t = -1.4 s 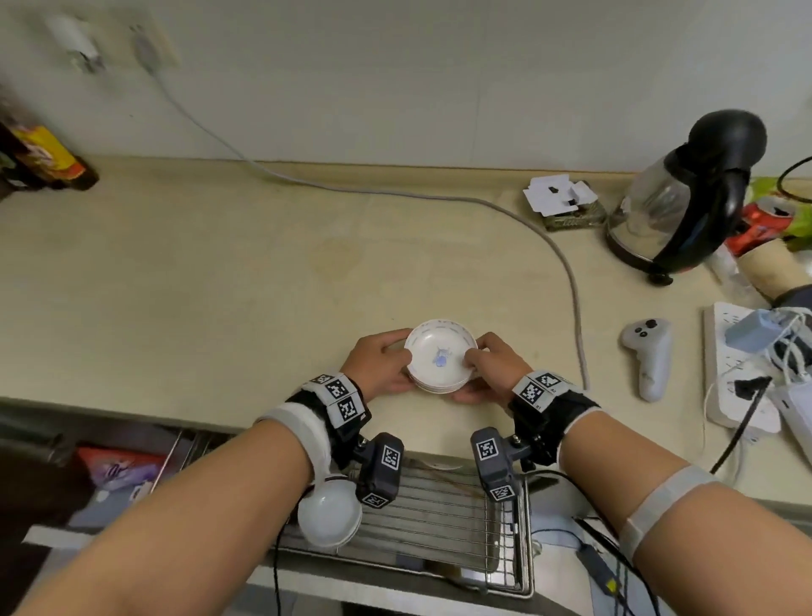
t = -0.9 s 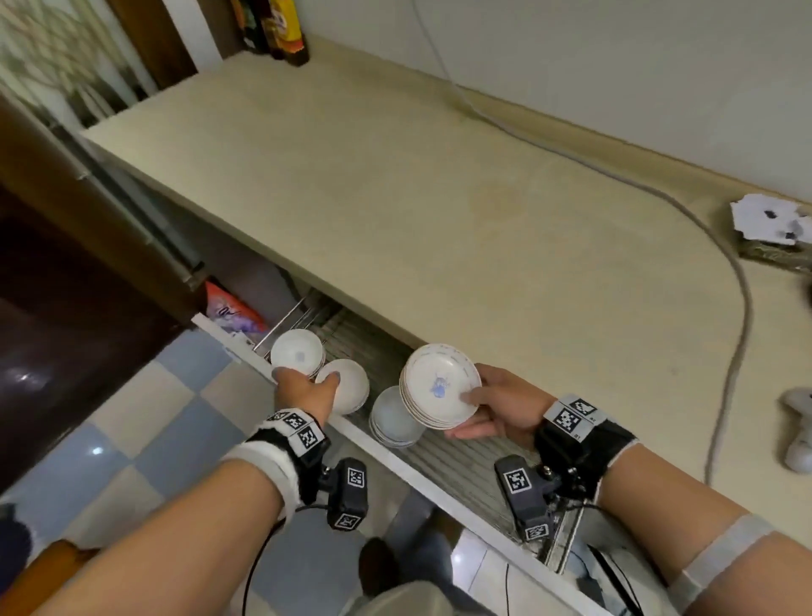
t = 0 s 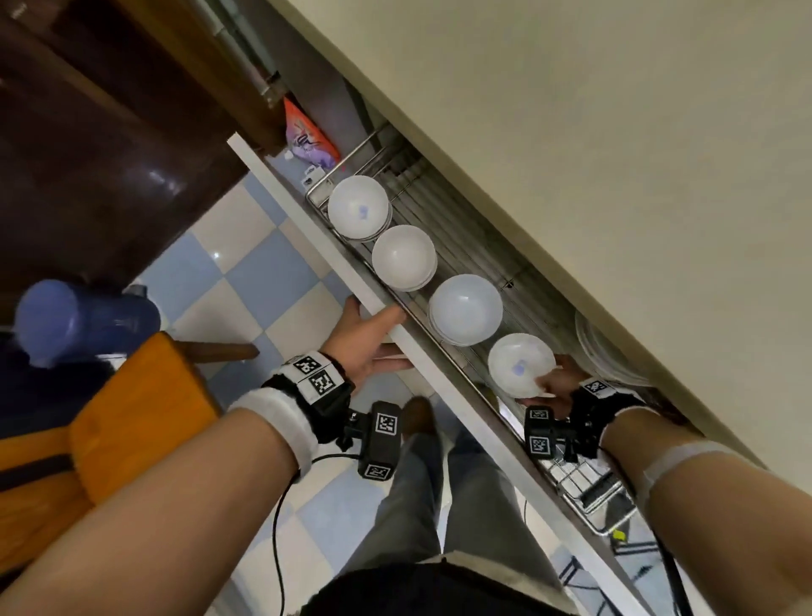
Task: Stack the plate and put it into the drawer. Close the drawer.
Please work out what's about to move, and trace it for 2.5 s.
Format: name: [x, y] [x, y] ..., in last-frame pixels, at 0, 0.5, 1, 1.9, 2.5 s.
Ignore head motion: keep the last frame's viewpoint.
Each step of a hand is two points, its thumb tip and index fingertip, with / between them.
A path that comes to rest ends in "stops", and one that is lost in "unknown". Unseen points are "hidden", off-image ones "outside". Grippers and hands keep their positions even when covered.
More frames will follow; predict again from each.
wire-rack drawer with white-edged front: [450, 349] [446, 351] [450, 337] [476, 303] [507, 272]
left hand: [406, 317]/[389, 300] [404, 315]/[385, 300] [412, 316]/[390, 296] [397, 211]/[392, 224] [465, 122]/[443, 161]
right hand: [534, 395]/[535, 366] [529, 397]/[538, 383] [562, 372]/[569, 373] [541, 441]/[542, 429] [678, 334]/[652, 376]

